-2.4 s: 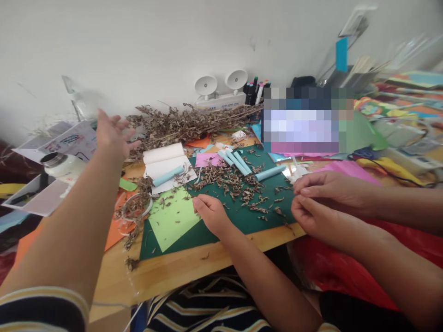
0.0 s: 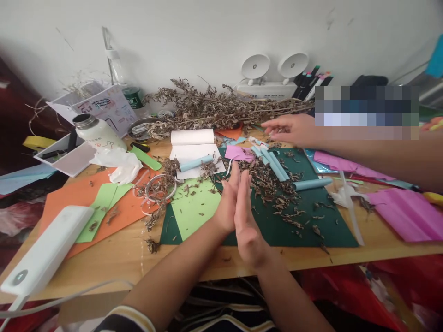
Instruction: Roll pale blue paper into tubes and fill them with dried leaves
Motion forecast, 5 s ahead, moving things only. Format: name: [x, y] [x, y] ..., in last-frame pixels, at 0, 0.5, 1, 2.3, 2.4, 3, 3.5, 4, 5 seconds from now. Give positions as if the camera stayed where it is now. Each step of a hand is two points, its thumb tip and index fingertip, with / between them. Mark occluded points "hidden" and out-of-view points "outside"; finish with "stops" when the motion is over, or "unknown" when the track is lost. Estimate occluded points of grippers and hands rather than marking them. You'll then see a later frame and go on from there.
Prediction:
pale blue paper tube: [196, 162] [196, 162] [196, 162] [196, 162] [196, 162] [196, 162] [204, 156] [213, 149] [251, 183]
pinch of dried leaves: hidden hidden hidden hidden [287, 191] [289, 198] [310, 216] [325, 230] [297, 213]
left hand: [227, 181]/[241, 160] [266, 198]/[262, 170] [291, 192]/[281, 159] [288, 226]/[275, 239] [295, 237]/[275, 243] [295, 233]/[288, 232] [221, 157]/[211, 151] [217, 154]/[212, 149] [280, 220]/[296, 203]
right hand: [284, 133]/[258, 138] [296, 207]/[278, 172] [340, 194]/[312, 165] unknown

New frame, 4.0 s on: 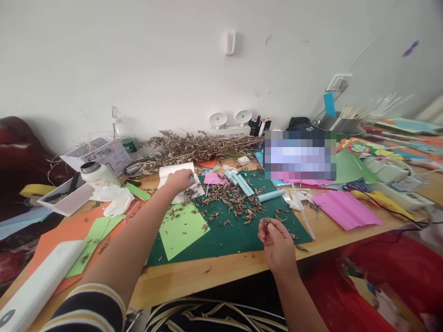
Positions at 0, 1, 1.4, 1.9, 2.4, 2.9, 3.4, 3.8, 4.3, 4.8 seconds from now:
pale blue paper tube: [192, 178] [215, 198] [231, 211] [235, 216] [228, 217] [221, 218] [229, 221] [236, 224] [240, 231] [238, 221]
long translucent glue stick: [302, 211] [302, 211] [302, 211] [302, 211] [302, 211] [302, 211] [298, 199] [294, 186] [237, 221] [262, 209]
pinch of dried leaves: [267, 224] [241, 212] [254, 215] [268, 217] [280, 220] stops
left hand: [195, 182]/[192, 178] [238, 222]/[242, 206] [235, 218]/[235, 214] [238, 229]/[229, 227] [233, 226]/[229, 229] [228, 216]/[217, 228] [233, 226]/[222, 235] [234, 235]/[228, 235] [238, 233]/[241, 236] [242, 229]/[244, 215]
right hand: [267, 223]/[264, 222] [245, 215]/[240, 208] [263, 212]/[260, 206] [252, 215]/[250, 209] [271, 211]/[270, 207] [299, 213]/[305, 218] unknown

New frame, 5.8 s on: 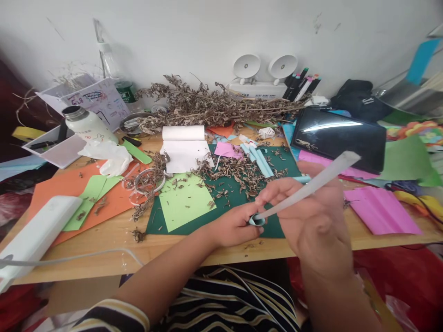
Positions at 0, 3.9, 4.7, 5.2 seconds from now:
long translucent glue stick: [308, 188] hidden [343, 206] [343, 206]
pinch of dried leaves: [303, 214] [303, 214] [293, 206] [292, 200]
left hand: [262, 231]/[263, 230] [269, 228]/[261, 227] [268, 222]/[260, 224] [269, 222]/[261, 224]

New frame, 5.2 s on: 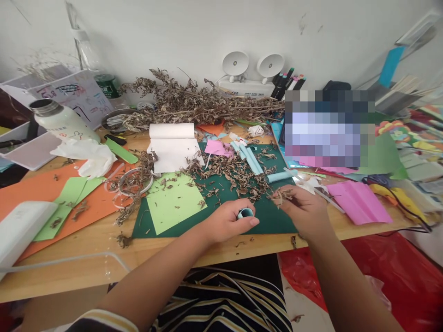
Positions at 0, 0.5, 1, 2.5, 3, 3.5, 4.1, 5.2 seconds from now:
pinch of dried leaves: [280, 196] [257, 213] [243, 227] hidden hidden hidden hidden hidden
pinch of dried leaves: hidden hidden hidden [237, 188] [237, 184] [254, 193] [248, 213] [245, 218]
left hand: [259, 219]/[251, 221] [264, 239]/[254, 219] [252, 221]/[249, 224] [257, 222]/[253, 229] [253, 222]/[250, 227] [239, 201]/[251, 218] [255, 235]/[249, 220] [247, 210]/[245, 223]
right hand: [275, 198]/[273, 198] [252, 212]/[252, 212] [257, 223]/[245, 219] [287, 243]/[263, 226] [241, 184]/[236, 179] [256, 188]/[255, 186] [255, 225]/[248, 217] [247, 230]/[245, 218]

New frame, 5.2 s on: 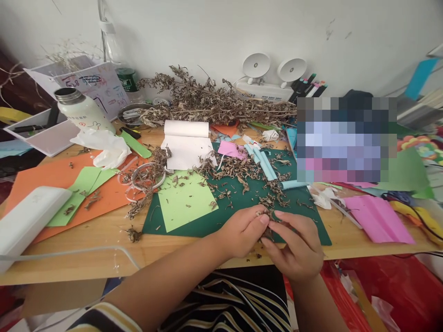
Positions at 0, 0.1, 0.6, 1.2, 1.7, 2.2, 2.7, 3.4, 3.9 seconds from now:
pale blue paper tube: hidden hidden hidden hidden hidden [267, 237] [263, 226] [263, 224] [265, 229]
long translucent glue stick: [346, 214] [346, 214] [346, 214] [346, 214] [346, 214] [346, 214] [346, 214] [346, 214] [373, 191]
left hand: [268, 215]/[263, 229] [266, 216]/[264, 230] [288, 255]/[280, 234] [268, 231]/[264, 230] [272, 241]/[270, 236] [285, 259]/[281, 243] [274, 229]/[268, 234] [281, 239]/[267, 229] [283, 247]/[270, 234]
right hand: [265, 236]/[266, 224] [268, 230]/[266, 223] [276, 228]/[280, 232] [280, 231]/[276, 214] [278, 231]/[270, 231] [278, 256]/[268, 244] [316, 200]/[314, 195] [325, 191]/[322, 191] outside/[417, 218]

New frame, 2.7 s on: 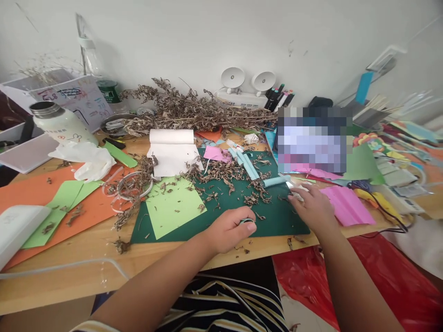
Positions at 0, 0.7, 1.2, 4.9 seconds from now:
long translucent glue stick: [318, 204] [318, 204] [327, 181] hidden
left hand: [254, 223]/[251, 228] [261, 231]/[251, 224] [265, 238]/[253, 229] [252, 235]/[255, 231]
right hand: [293, 194]/[292, 190] [300, 186]/[298, 186] [435, 170]/[354, 198] unknown

